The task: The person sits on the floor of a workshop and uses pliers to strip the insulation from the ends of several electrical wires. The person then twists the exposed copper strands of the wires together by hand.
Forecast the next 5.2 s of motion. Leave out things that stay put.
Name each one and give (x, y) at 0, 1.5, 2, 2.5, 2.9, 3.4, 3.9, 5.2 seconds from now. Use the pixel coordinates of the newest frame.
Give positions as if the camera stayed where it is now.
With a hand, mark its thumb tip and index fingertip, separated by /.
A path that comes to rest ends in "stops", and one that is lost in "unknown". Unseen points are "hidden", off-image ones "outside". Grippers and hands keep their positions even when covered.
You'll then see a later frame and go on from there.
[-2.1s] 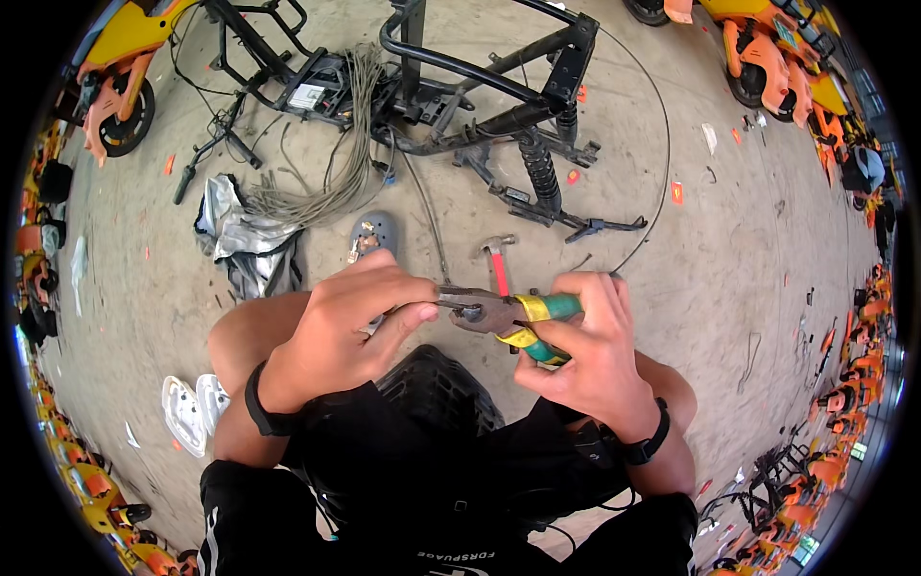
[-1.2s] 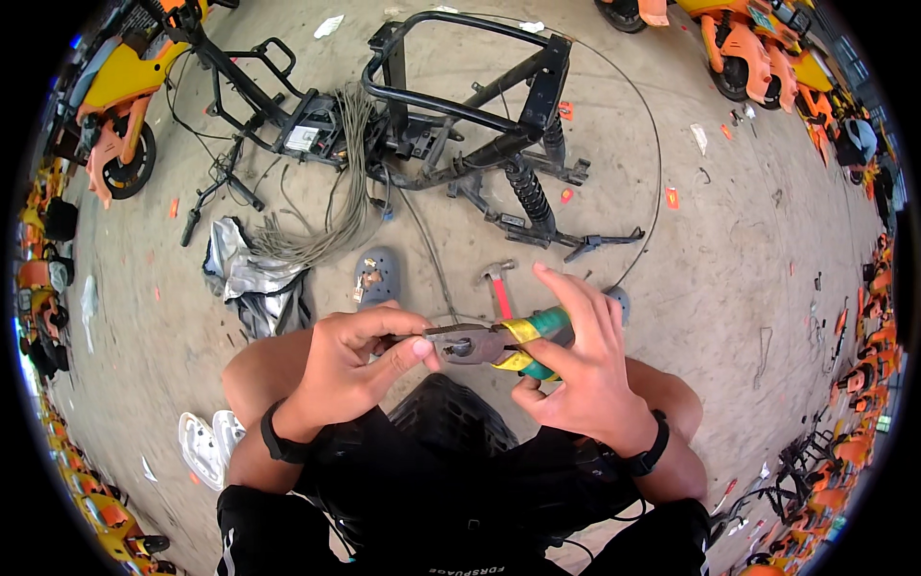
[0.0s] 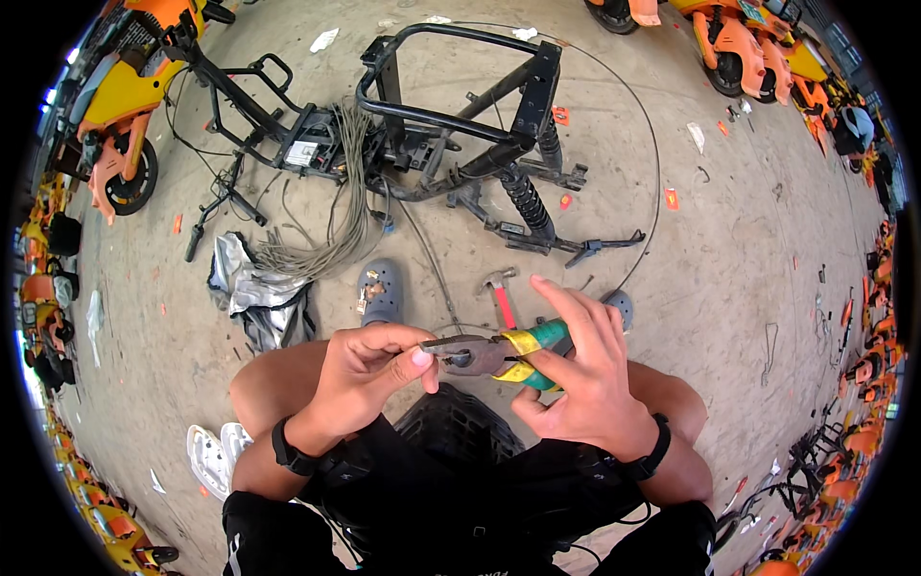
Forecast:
pliers with green and yellow handles: (514, 356) (512, 363) (515, 318) (493, 307) (482, 325) (507, 312) (495, 360) (493, 368)
short piece of gray electrical wire: (435, 354) (436, 357) (452, 335) (453, 353) (453, 367) (431, 319) (411, 346) (408, 350)
left hand: (421, 359)/(440, 348) (422, 358)/(443, 348) (461, 361)/(449, 366) (481, 388)/(437, 393) (494, 386)/(465, 390) (428, 335)/(429, 338) (410, 353)/(415, 352) (399, 356)/(399, 348)
right hand: (540, 384)/(537, 364) (542, 385)/(524, 350) (506, 377)/(504, 345) (502, 333)/(497, 322) (467, 353)/(458, 376) (517, 381)/(510, 350) (530, 395)/(506, 369) (531, 402)/(512, 373)

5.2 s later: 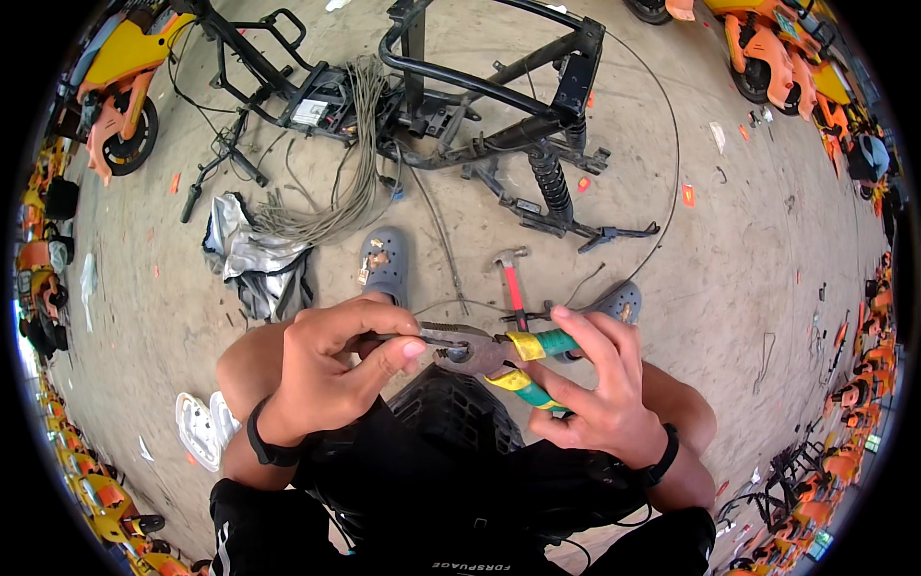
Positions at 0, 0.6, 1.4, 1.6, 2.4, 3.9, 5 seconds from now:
pliers with green and yellow handles: (512, 360) (511, 364) (509, 372) (509, 371) (508, 371) (506, 362) (592, 338)
short piece of gray electrical wire: (426, 340) (428, 346) (428, 355) (428, 355) (427, 356) (430, 332) (500, 289)
left hand: (416, 346)/(416, 337) (417, 349)/(420, 337) (417, 356)/(421, 338) (420, 346)/(413, 342) (415, 354)/(418, 339) (413, 344)/(408, 332) (486, 306)/(487, 298)
right hand: (549, 399)/(535, 369) (543, 402)/(529, 372) (537, 402)/(540, 374) (536, 402)/(541, 374) (539, 396)/(551, 369) (531, 406)/(541, 388) (599, 341)/(581, 340)

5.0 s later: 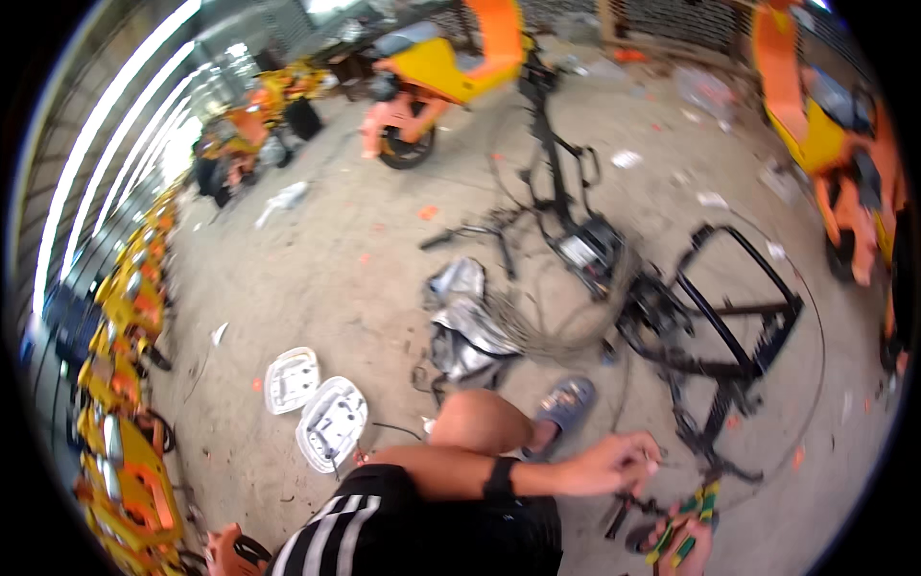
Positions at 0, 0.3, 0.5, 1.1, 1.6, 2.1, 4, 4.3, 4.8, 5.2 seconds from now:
pliers with green and yellow handles: (689, 520) (689, 497) (693, 493) (692, 488) (678, 488) (669, 497) (652, 507) stops
short piece of gray electrical wire: (665, 464) hidden hidden hidden hidden hidden (627, 474) stops
left hand: (652, 470)/(652, 466) (665, 481)/(645, 493) (669, 484)/(646, 496) (656, 533)/(630, 520) (669, 518)/(643, 512) (656, 532)/(644, 521) (627, 479)/(630, 473) stops
right hand: (693, 523)/(681, 519) (656, 518)/(656, 500) (662, 513)/(665, 491) (686, 496)/(675, 478) (684, 495)/(662, 491) (671, 491)/(654, 486) (644, 535)/(660, 516) (645, 541)/(661, 522) stops

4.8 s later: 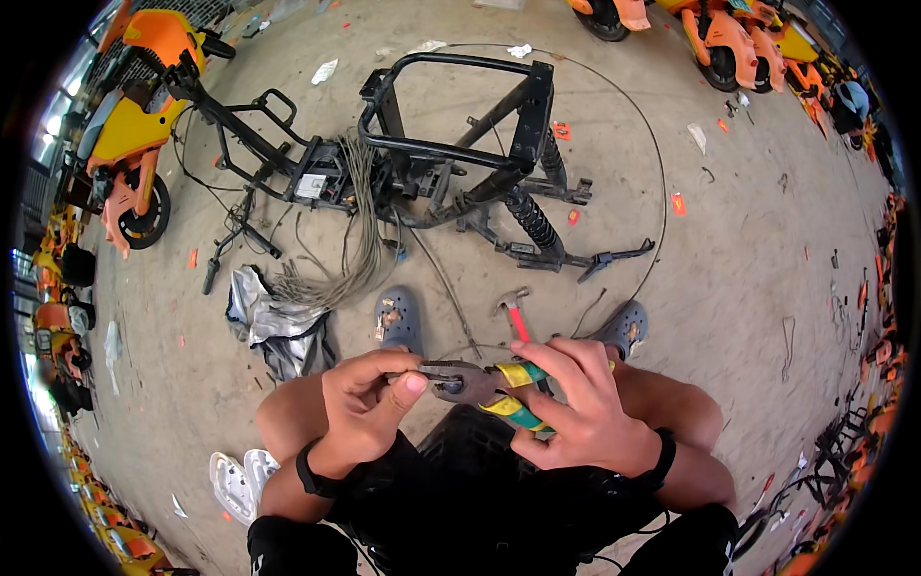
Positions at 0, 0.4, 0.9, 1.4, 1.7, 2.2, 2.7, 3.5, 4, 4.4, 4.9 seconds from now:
short piece of gray electrical wire: (427, 377) (429, 377) (433, 391) (433, 389) (433, 382) (438, 375) (443, 378) (443, 395) (444, 395) (447, 395) (441, 381)
left hand: (419, 383)/(425, 371) (423, 382)/(427, 366) (431, 390)/(436, 376) (430, 392)/(436, 377) (427, 389)/(435, 371) (433, 382)/(442, 367) (431, 386)/(452, 378) (439, 392)/(455, 385) (436, 389)/(448, 379) (437, 382)/(448, 370) (438, 387)/(445, 382)
right hand: (534, 423)/(529, 394) (536, 424)/(532, 397) (533, 426)/(534, 402) (537, 418)/(540, 397) (537, 417)/(541, 393) (529, 408)/(547, 386) (535, 413)/(552, 391) (534, 418)/(550, 394) (539, 412)/(537, 382) (539, 412)/(540, 388) (540, 405)/(530, 374)

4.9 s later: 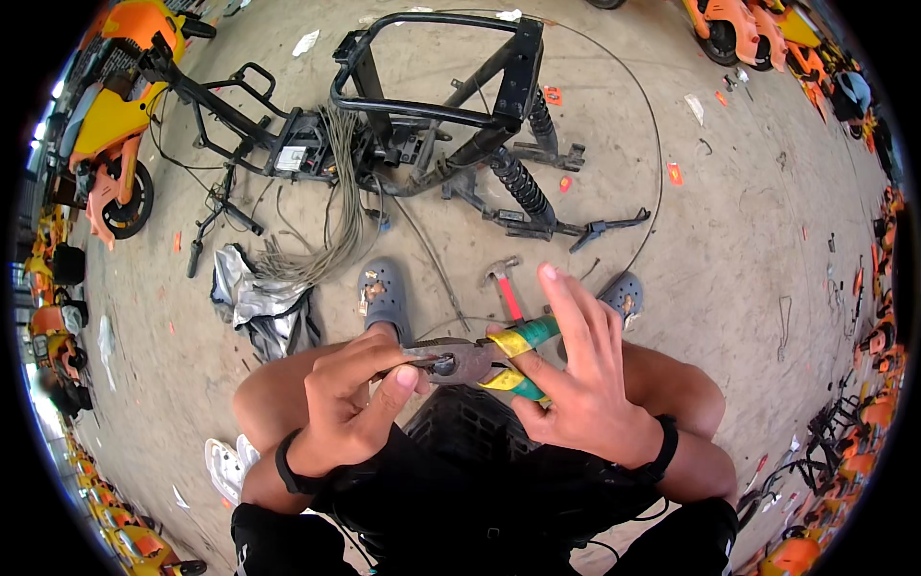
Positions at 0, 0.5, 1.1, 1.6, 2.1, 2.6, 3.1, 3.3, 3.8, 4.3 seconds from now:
pliers with green and yellow handles: (504, 360) (501, 365) (498, 369) (499, 376) (504, 388) (507, 380) (505, 377) (509, 378) (504, 383) (501, 380)
short piece of gray electrical wire: (417, 364) (421, 367) (419, 362) (421, 370) (422, 391) (428, 381) stops
left hand: (415, 371)/(422, 365) (412, 369)/(428, 373) (409, 365)/(430, 356) (411, 374)/(432, 361) (417, 387)/(442, 372) stops
right hand: (529, 388)/(518, 354) (529, 389)/(519, 359) (521, 399)/(518, 368) (515, 404)/(520, 375) (512, 415)/(510, 376) (526, 403)/(512, 368) (520, 401)/(536, 378) (524, 399)/(538, 378) (524, 402)/(536, 380) (528, 405)/(547, 386)

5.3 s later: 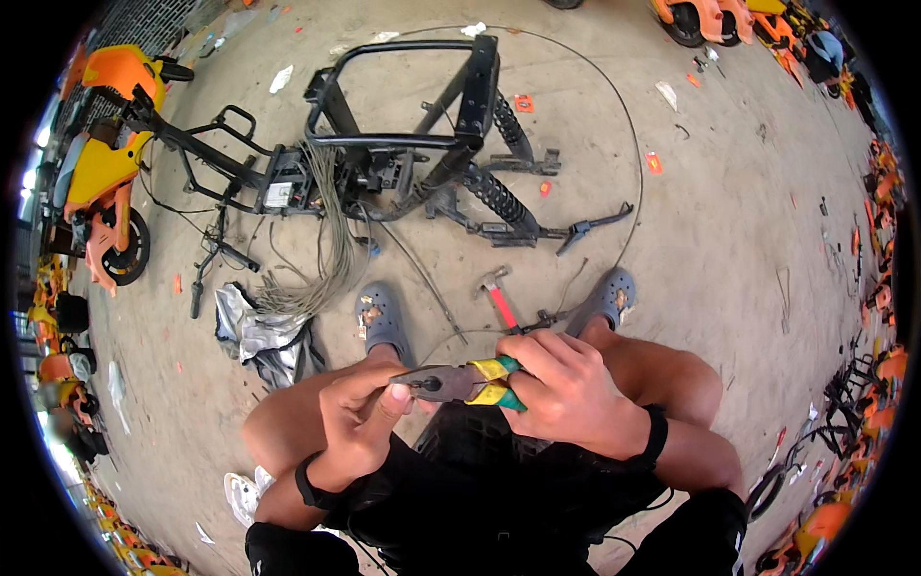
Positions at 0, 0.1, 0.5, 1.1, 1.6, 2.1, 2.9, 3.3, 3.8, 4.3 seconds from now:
pliers with green and yellow handles: (482, 382) (487, 370) (522, 317) (518, 321) (508, 342) (512, 362) (511, 379) (511, 385) stops
short piece of gray electrical wire: (410, 384) (414, 374) (416, 377) (438, 367) (419, 346) (432, 387) (424, 404) (427, 407) stops
left hand: (402, 390)/(425, 380) (406, 385)/(425, 375) (404, 384)/(424, 375) (427, 382)/(442, 362) (406, 363)/(418, 349) (424, 396)/(437, 380) (423, 410)/(430, 388) (422, 406)/(431, 386) (423, 407)/(428, 390) (421, 411)/(428, 395)
right hand: (514, 391)/(527, 384) (507, 386)/(522, 377) (499, 373)/(476, 338) (510, 379)/(468, 338) (530, 379)/(482, 349) (522, 375)/(483, 345) (515, 370)/(521, 362) (526, 380)/(526, 367) (527, 387)/(528, 371) (532, 390)/(535, 374)

